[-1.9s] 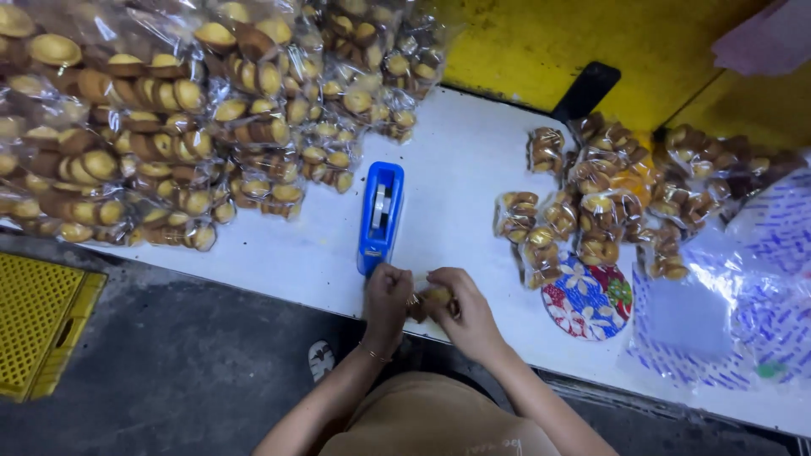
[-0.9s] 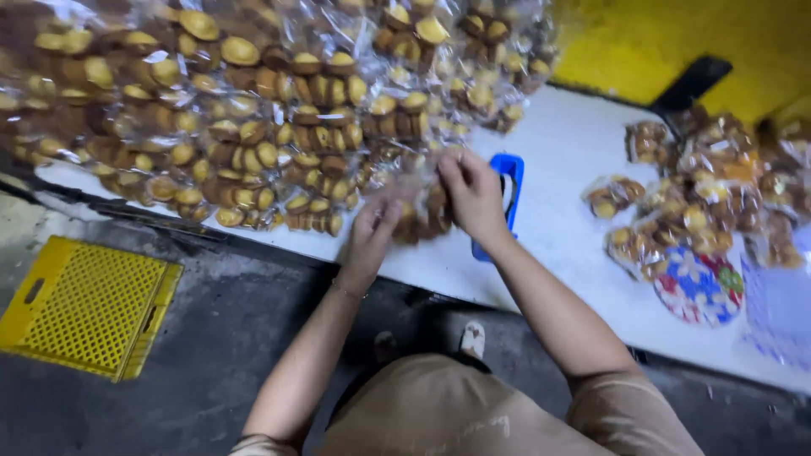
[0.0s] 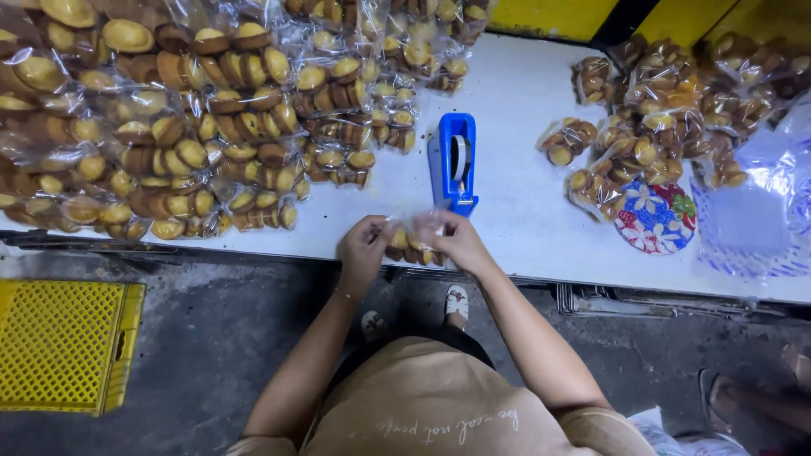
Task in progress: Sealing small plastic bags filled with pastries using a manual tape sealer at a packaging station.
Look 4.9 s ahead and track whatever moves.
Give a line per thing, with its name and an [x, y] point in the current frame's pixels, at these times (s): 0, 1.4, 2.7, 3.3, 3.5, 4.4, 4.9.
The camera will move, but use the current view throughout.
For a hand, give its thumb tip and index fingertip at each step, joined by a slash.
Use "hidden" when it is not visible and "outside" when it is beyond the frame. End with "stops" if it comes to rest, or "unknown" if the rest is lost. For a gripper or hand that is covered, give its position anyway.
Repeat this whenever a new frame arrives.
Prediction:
small clear bag of pastries: [413, 243] [473, 258] [456, 259] [591, 129] stops
small clear bag of pastries: hidden hidden hidden [322, 86] [292, 52] [500, 269] [489, 266]
left hand: [390, 223]/[391, 223] [480, 256]/[473, 233] [455, 241]/[449, 250] [331, 246]/[324, 240] [311, 238]/[317, 234] [503, 243]/[504, 240] [482, 257]/[483, 248]
right hand: [425, 224]/[424, 224] [493, 244]/[487, 233] [470, 239]/[475, 227] [319, 58]/[334, 41] [251, 4]/[271, 17] [511, 248]/[515, 250] [499, 251]/[492, 234]

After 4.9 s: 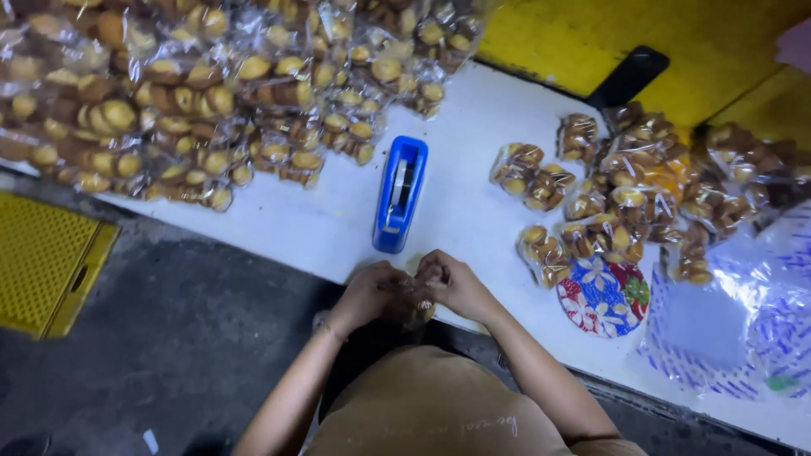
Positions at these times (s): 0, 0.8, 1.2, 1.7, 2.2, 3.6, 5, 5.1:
small clear bag of pastries: [413, 301] [398, 275] [392, 274] [388, 278] [566, 134] stops
small clear bag of pastries: hidden hidden hidden hidden [289, 75] [419, 298] [353, 283] [349, 284]
left hand: [403, 290]/[409, 281] [382, 258]/[378, 245] [360, 253]/[363, 236] [331, 251]/[330, 230] [248, 224]/[270, 229] [411, 298]/[416, 283] [347, 271]/[348, 269] [343, 271]/[344, 264]
right hand: [420, 290]/[419, 270] [398, 208]/[402, 217] [381, 264]/[382, 262] [353, 283]/[364, 266] [304, 34]/[316, 50] [423, 295]/[428, 276] [362, 272]/[367, 262] [350, 276]/[359, 265]

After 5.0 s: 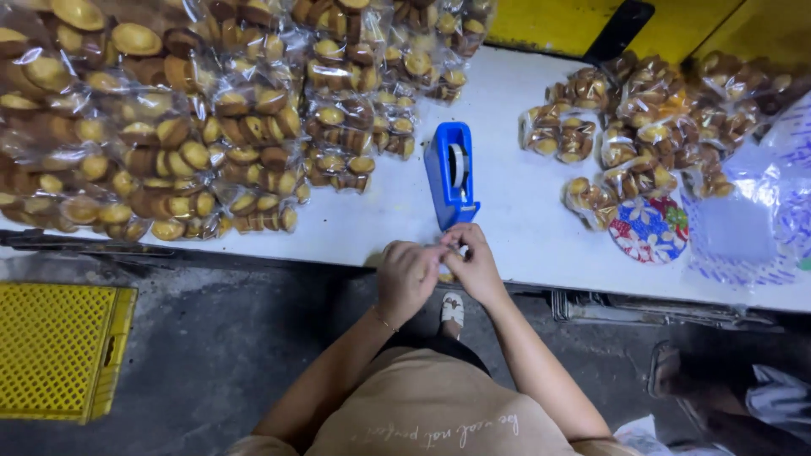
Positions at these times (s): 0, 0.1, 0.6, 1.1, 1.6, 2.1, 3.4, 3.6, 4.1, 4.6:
small clear bag of pastries: hidden hidden [342, 125] [410, 199] [490, 247] [504, 266] [459, 250] [453, 256] [433, 254] [453, 258]
left hand: [431, 254]/[433, 252] [425, 256]/[426, 249] [365, 239]/[367, 249] [395, 216]/[366, 189] [490, 247]/[484, 235] [497, 234]/[485, 231] [458, 239]/[448, 252] [443, 233]/[432, 247] [422, 241]/[410, 253] [397, 238]/[393, 233]
right hand: [442, 253]/[443, 243] [435, 258]/[438, 247] [397, 147]/[412, 127] [429, 200]/[440, 189] [521, 246]/[515, 235] [515, 254]/[511, 252] [467, 227]/[479, 241] [462, 192]/[467, 197] [442, 251]/[440, 248] [455, 274]/[454, 239]

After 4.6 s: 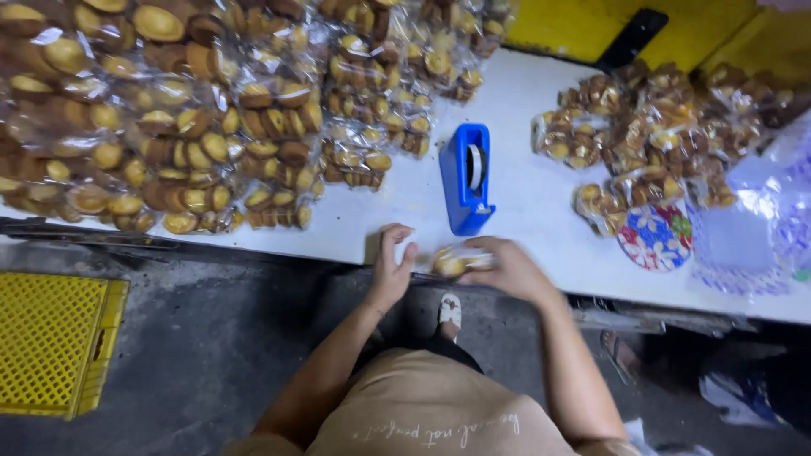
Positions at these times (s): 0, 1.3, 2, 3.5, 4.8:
small clear bag of pastries: [461, 262] [589, 187] stops
small clear bag of pastries: hidden [526, 273] [499, 263] [439, 274] hidden
left hand: [410, 241]/[406, 236] [527, 248]/[526, 247] [502, 258]/[490, 244] [421, 248]/[415, 240] [483, 232]/[483, 229]
right hand: [468, 279]/[468, 243] [539, 267]/[535, 267] [507, 253]/[504, 246] [438, 278]/[445, 257] [517, 258]/[517, 242]

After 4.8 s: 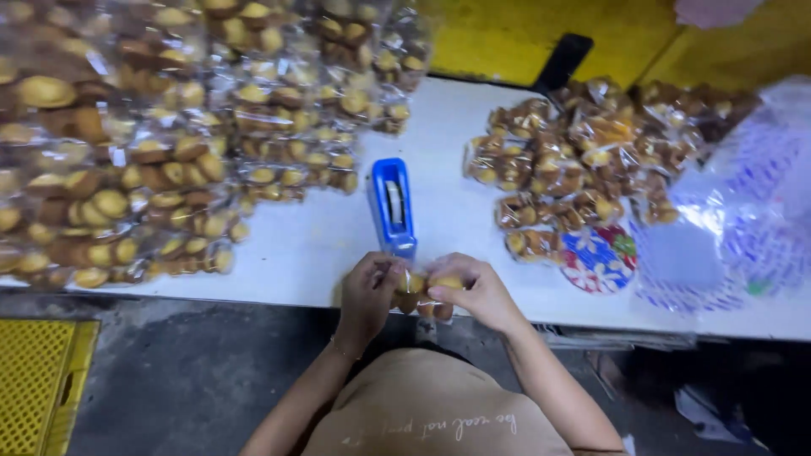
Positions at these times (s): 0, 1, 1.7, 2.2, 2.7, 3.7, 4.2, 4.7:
small clear bag of pastries: [424, 291] [423, 288] [412, 287] [402, 287] [415, 300] [673, 280] stops
small clear bag of pastries: hidden hidden hidden hidden hidden [381, 260] [441, 308] [432, 302]
left hand: [399, 266]/[399, 262] [429, 286]/[421, 275] [400, 275]/[389, 284] [371, 276]/[365, 267] [344, 289]/[339, 271] [337, 241]/[344, 239] [444, 279]/[438, 281] [432, 296]/[429, 287]
right hand: [425, 293]/[429, 275] [432, 284]/[427, 281] [403, 230]/[410, 231] [393, 279]/[392, 283] [385, 313]/[393, 290] [397, 207]/[398, 214] [447, 295]/[449, 290] [439, 286]/[436, 270]

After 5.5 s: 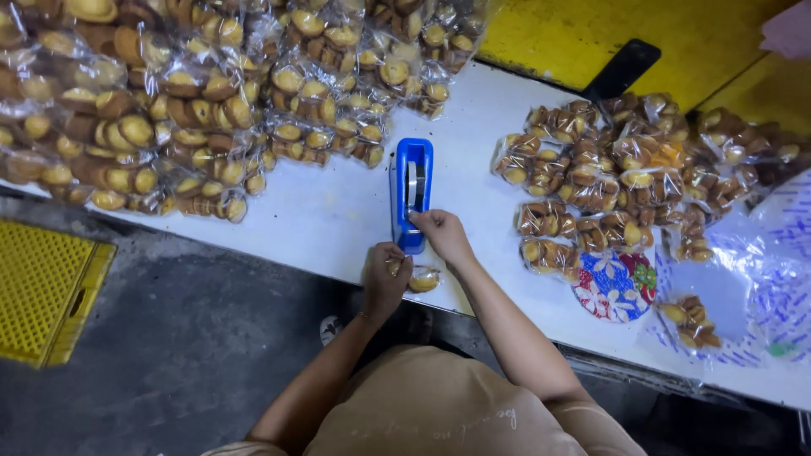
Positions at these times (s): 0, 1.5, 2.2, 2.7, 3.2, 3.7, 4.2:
small clear bag of pastries: [416, 275] [573, 149] stops
small clear bag of pastries: [360, 134] [366, 137] [412, 296] [445, 293] [433, 278] [413, 275] [395, 272]
left hand: [409, 257]/[398, 252] [297, 245]/[298, 233] [420, 258]/[422, 249] [440, 292]/[443, 288] [429, 274]/[421, 265] [402, 257]/[389, 255] [387, 254]/[383, 247]
right hand: [412, 216]/[417, 221] [388, 123]/[390, 123] [424, 294]/[422, 292] [449, 270]/[447, 247] [437, 271]/[428, 266] [403, 215]/[410, 222] [407, 265]/[402, 258]

